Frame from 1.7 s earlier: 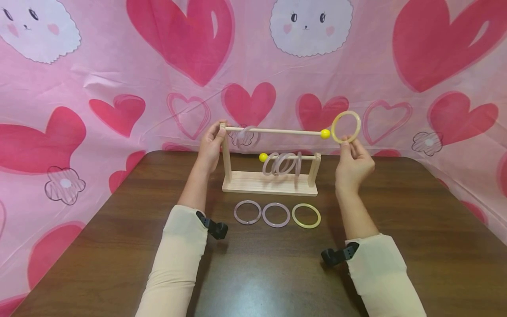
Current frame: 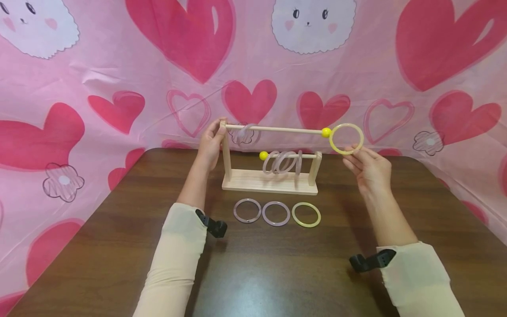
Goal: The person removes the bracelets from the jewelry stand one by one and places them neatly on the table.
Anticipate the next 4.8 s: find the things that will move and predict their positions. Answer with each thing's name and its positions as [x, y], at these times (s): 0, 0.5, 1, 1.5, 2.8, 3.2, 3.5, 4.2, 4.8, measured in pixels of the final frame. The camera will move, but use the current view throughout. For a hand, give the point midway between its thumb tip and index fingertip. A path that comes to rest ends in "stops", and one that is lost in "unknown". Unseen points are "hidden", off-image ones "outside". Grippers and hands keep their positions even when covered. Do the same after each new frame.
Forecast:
yellow bracelet: [346, 139] [344, 145] [343, 154] [337, 159] [334, 187] [336, 196] [337, 202] [341, 211] [340, 213]
right hand: [354, 147] [355, 151] [355, 159] [350, 163] [348, 186] [348, 194] [349, 201] [352, 209] [354, 212]

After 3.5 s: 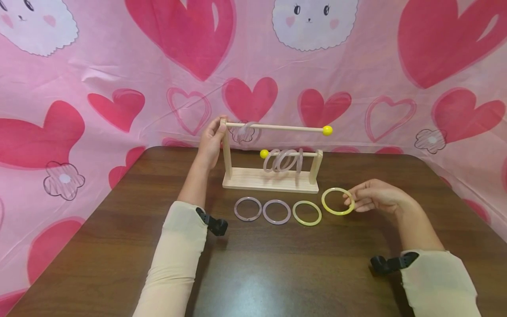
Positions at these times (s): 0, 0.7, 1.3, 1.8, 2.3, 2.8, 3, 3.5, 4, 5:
yellow bracelet: [338, 201] [342, 209] [341, 211] stops
right hand: [350, 200] [353, 208] [355, 211] [358, 212] [359, 213] [356, 206] [355, 203] [349, 193] [340, 178] [329, 166]

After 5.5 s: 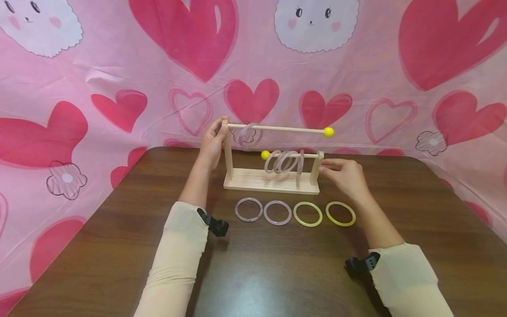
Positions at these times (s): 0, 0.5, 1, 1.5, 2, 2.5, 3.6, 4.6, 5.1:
right hand: [322, 166] [312, 164] [301, 162] [291, 161] [283, 156] [273, 154] [248, 143] [243, 142] [257, 139]

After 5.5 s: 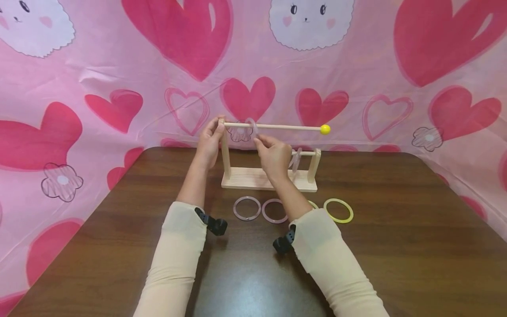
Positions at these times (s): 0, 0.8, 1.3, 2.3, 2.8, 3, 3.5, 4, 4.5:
translucent pale pink bracelet: [251, 130] [256, 127] [264, 125] [276, 128] [284, 128] [286, 129] [291, 129] [298, 128] [305, 127]
right hand: [256, 135] [258, 133] [265, 130] [278, 132] [285, 133] [288, 133] [294, 133] [301, 133] [309, 131]

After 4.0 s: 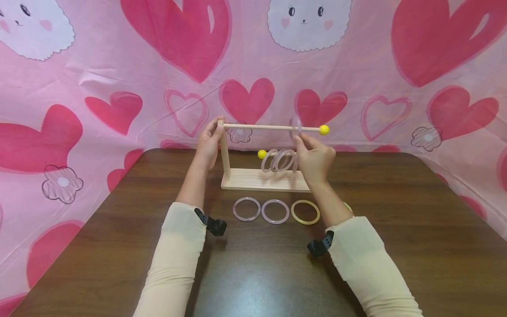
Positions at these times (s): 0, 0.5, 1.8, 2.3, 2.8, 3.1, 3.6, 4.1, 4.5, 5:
translucent pale pink bracelet: [297, 129] [303, 128] [312, 128] [316, 128] [319, 128] [320, 131] [325, 135] [327, 139] [329, 145] [333, 150]
right hand: [299, 133] [308, 132] [318, 134] [323, 133] [328, 132] [328, 134] [333, 139] [337, 143] [340, 146] [344, 151]

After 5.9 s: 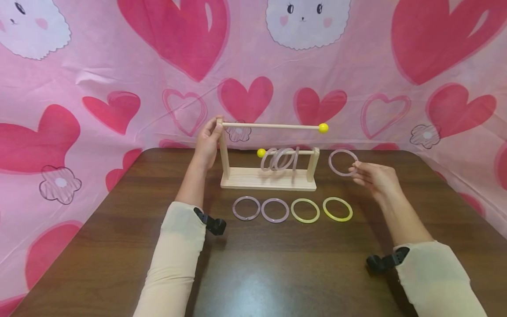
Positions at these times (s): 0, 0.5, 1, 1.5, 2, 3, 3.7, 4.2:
translucent pale pink bracelet: [343, 163] [353, 173] [360, 184] [377, 203] [380, 213] [372, 212] [373, 210] [377, 212]
right hand: [356, 164] [367, 174] [374, 183] [389, 201] [392, 212] [384, 209] [388, 209] [387, 202]

